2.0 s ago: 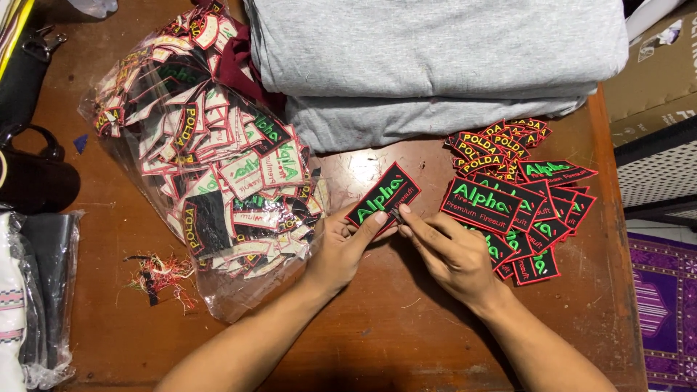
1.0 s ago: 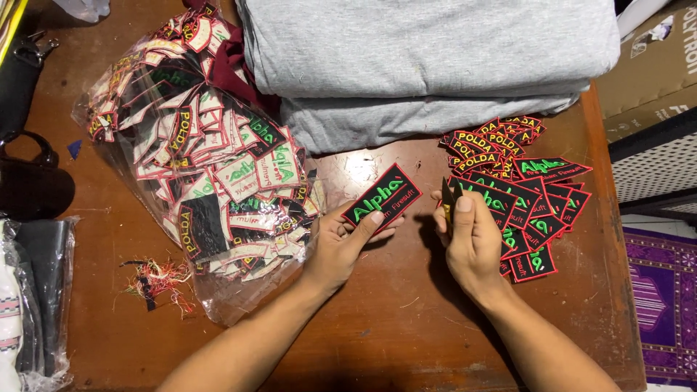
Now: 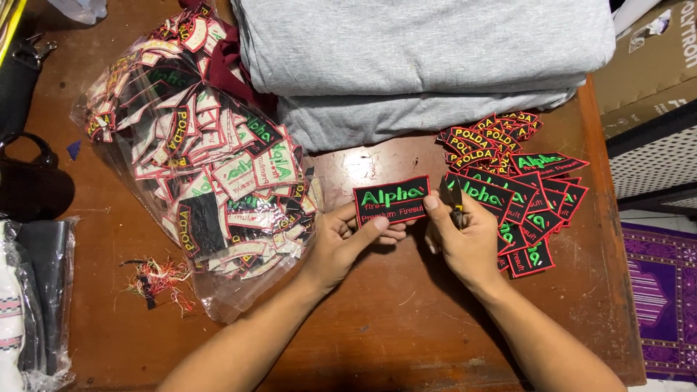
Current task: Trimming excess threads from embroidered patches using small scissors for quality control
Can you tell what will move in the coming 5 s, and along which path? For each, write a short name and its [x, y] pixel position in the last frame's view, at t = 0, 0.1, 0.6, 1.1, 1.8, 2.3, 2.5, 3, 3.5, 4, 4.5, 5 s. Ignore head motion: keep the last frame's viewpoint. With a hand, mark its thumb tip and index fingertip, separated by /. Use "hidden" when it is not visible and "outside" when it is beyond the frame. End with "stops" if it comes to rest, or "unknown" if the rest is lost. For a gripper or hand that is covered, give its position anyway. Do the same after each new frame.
black Alpha embroidered patch with red border: [392, 203] [386, 207] [371, 199] stops
small black and gold thread snips: [457, 205] [451, 211] [426, 224] [418, 227] [418, 231] [415, 231] hidden hidden hidden hidden hidden hidden
left hand: [389, 220]/[394, 216] [393, 223]/[395, 224] [377, 208]/[388, 208] [379, 213]/[386, 210] [378, 212]/[382, 214] [382, 213]/[386, 213] stops
right hand: [430, 200]/[424, 204] [422, 204]/[419, 207] [404, 219]/[406, 186] [397, 226]/[393, 205] [397, 230]/[387, 210] [394, 225]/[388, 206] [399, 225]/[392, 206] [399, 225]/[390, 216] stops

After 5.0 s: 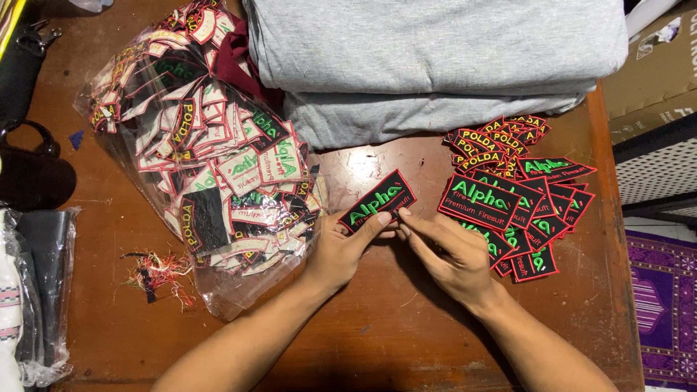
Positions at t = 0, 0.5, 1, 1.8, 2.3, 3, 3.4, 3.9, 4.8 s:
black Alpha embroidered patch with red border: [377, 204] [371, 200] [371, 202] [377, 206] [414, 201] [409, 207] [432, 208] [410, 228] [428, 225]
small black and gold thread snips: hidden hidden hidden hidden [466, 211] [479, 211] [485, 209] [466, 220] [484, 213]
left hand: [394, 214]/[398, 215] [386, 209]/[393, 212] [388, 212]/[387, 231] [382, 217]/[387, 242] [374, 204]/[385, 214] [386, 209]/[388, 226] [392, 213]/[392, 222] [389, 211]/[396, 227] [376, 210]/[393, 220]
right hand: [405, 227]/[398, 218] [416, 217]/[412, 205] [406, 227]/[399, 215] [453, 208]/[441, 188] [444, 200]/[440, 223] [457, 194]/[445, 195] [460, 195]/[455, 198] [441, 203]/[440, 214] [465, 194]/[455, 207]

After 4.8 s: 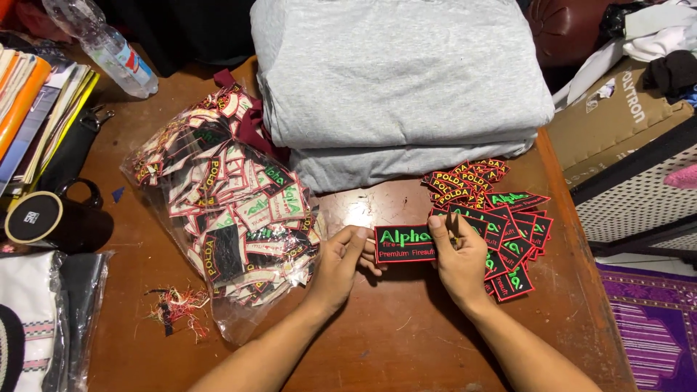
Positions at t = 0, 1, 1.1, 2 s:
black Alpha embroidered patch with red border: [408, 243] [405, 244] [405, 244] [404, 228]
left hand: [364, 230]/[380, 240] [382, 244]/[385, 253] [382, 242]/[386, 251] [372, 227]/[381, 240]
right hand: [437, 217]/[431, 229] [431, 221]/[425, 229] [433, 223]/[427, 231] [435, 219]/[432, 215]

